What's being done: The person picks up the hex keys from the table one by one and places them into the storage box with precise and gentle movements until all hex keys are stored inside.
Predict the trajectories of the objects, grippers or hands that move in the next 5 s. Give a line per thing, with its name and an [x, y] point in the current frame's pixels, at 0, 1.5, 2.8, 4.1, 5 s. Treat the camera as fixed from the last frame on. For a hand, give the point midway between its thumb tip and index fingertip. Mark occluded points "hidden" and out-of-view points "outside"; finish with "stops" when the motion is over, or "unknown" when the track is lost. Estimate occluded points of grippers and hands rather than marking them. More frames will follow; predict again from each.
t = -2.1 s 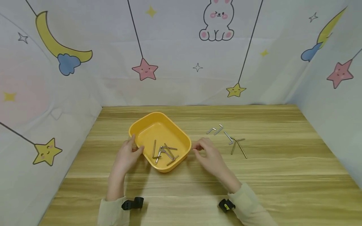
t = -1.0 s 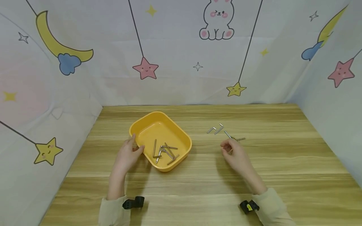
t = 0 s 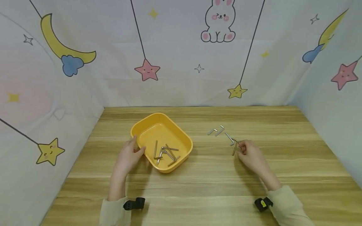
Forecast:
long brass-toned hex key: hidden [241, 148] [241, 147] [227, 140] [207, 137]
right hand: [234, 149] [241, 151] [241, 151] [228, 147] [210, 144]

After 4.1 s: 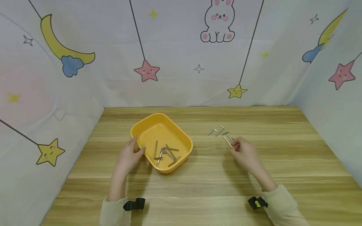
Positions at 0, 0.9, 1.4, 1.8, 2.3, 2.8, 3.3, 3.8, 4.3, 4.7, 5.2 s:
long brass-toned hex key: [227, 140] [207, 137] [198, 137] [193, 138] [187, 139] [179, 141] [172, 144] [169, 146] [168, 149] [167, 150] [166, 160]
right hand: [228, 147] [210, 144] [202, 143] [197, 144] [191, 145] [185, 146] [178, 149] [175, 149] [172, 152] stops

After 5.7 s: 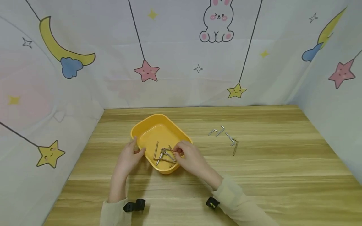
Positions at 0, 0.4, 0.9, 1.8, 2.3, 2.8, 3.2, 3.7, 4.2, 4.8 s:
right hand: [172, 152] [177, 149] [186, 147] [208, 142] [218, 144] [226, 146] [231, 148] [231, 150] stops

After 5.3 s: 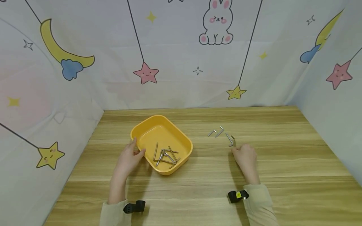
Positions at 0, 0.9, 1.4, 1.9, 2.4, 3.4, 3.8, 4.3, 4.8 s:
dark metal hex key: [235, 143] [219, 140] [210, 140] [201, 140] [191, 141] [176, 144] [173, 146] [169, 146] [167, 147]
right hand: [230, 153] [217, 147] [210, 147] [201, 148] [193, 148] [181, 151] [179, 151] [174, 151] [173, 151]

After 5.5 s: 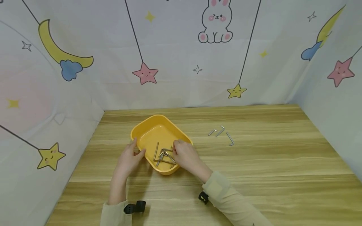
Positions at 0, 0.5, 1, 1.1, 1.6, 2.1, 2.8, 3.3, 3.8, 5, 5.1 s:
right hand: [172, 151] [172, 150] [170, 150] [170, 150] [176, 147] [184, 145] [201, 137] [215, 134] [222, 136] [228, 140] [229, 141]

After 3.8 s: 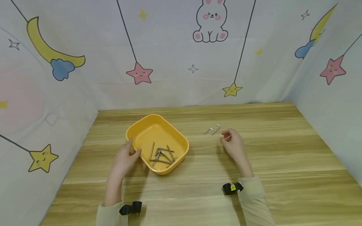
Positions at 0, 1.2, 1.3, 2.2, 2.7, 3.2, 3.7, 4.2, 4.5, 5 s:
silver hex key: hidden [226, 137] [226, 137] [226, 137] [226, 137] [226, 137] [225, 136] [222, 136] [220, 135] [215, 135]
right hand: [218, 135] [224, 139] [224, 139] [226, 140] [227, 141] [225, 140] [224, 139] [222, 139] [219, 138] [214, 138]

